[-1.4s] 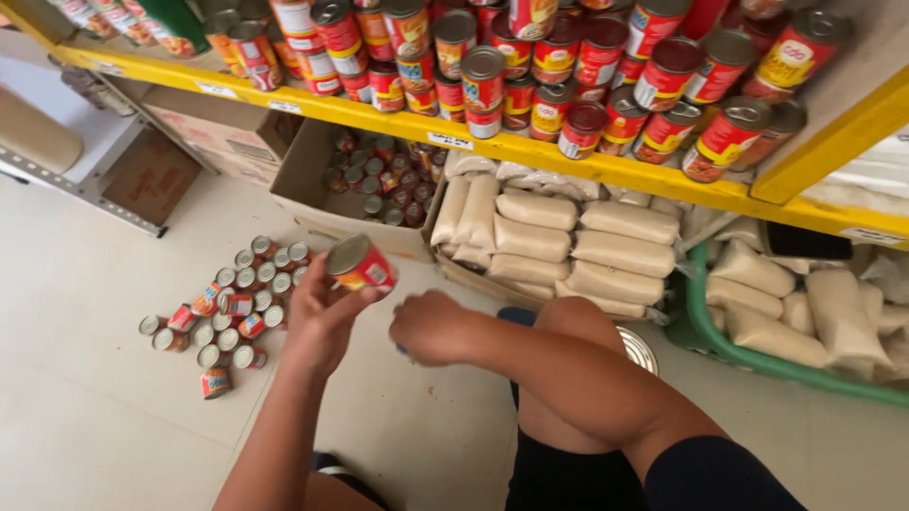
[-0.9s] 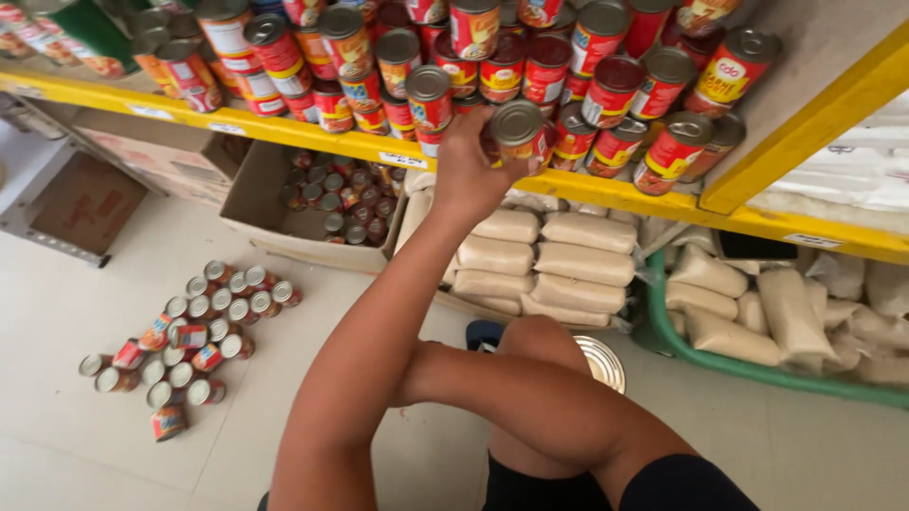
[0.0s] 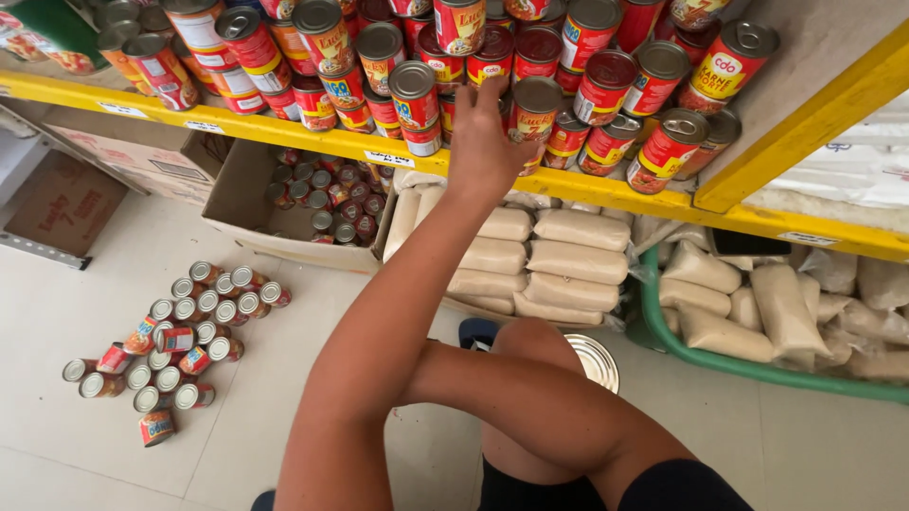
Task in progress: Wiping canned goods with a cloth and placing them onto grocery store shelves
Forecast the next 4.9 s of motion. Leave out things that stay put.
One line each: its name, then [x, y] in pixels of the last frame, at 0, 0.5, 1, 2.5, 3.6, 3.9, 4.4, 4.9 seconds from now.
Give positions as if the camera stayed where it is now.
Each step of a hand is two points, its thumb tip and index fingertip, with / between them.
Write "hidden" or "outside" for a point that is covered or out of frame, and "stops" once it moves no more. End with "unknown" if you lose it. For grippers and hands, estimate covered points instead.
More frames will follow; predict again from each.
red and gold Lucky 7 can: [534, 114] [403, 170] stops
red and orange Bingo can: [195, 396] [195, 396] [195, 396] [263, 342] [205, 355] [225, 367] [226, 360] [225, 353]
blue cloth: hidden [379, 379] [377, 413] [311, 352] [231, 363] [230, 355] [261, 324] [269, 360]
left hand: [530, 150]/[507, 80] [203, 265]/[201, 274] [132, 420]/[115, 425] [270, 362]/[246, 334] [233, 375]/[197, 334] [245, 385]/[221, 342] [248, 383]/[218, 337] [255, 375]/[222, 330]
right hand: [384, 355]/[389, 358] [403, 387]/[388, 373] [400, 423]/[384, 400] [323, 364]/[308, 347] [259, 375]/[220, 370] [261, 378]/[208, 368] [267, 330]/[221, 318] [274, 365]/[247, 354]

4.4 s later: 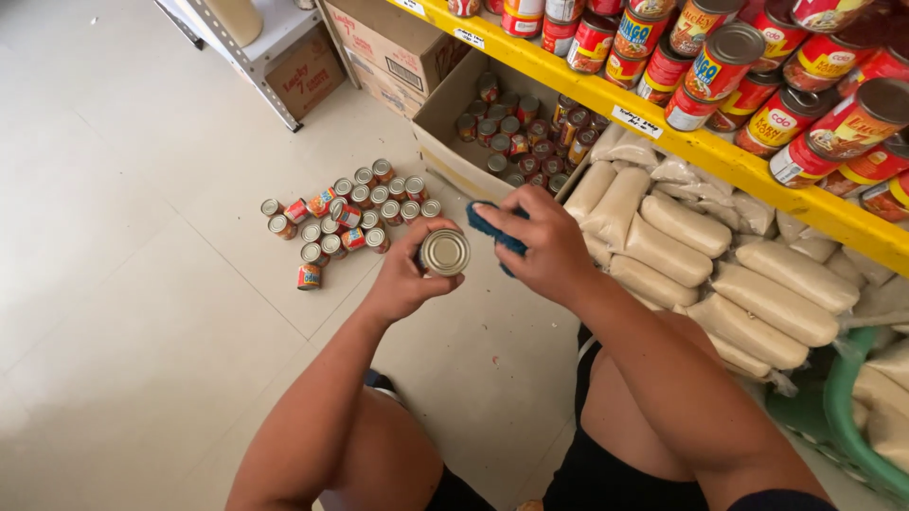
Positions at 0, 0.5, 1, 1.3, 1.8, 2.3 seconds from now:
red and orange Bingo can: [443, 253] [439, 248] [435, 236] [433, 238] [435, 244] [436, 250]
blue cloth: [497, 234] [484, 268] [503, 250] [451, 250] [453, 263] [459, 265]
left hand: [461, 280]/[454, 231] [461, 276]/[452, 226] [412, 202]/[439, 213] [412, 205]/[442, 224] [419, 205]/[440, 226] [424, 209]/[444, 232]
right hand: [495, 242]/[474, 215] [486, 274]/[469, 255] [496, 231]/[491, 213] [463, 281]/[434, 256] [469, 290]/[441, 268] [474, 290]/[448, 271]

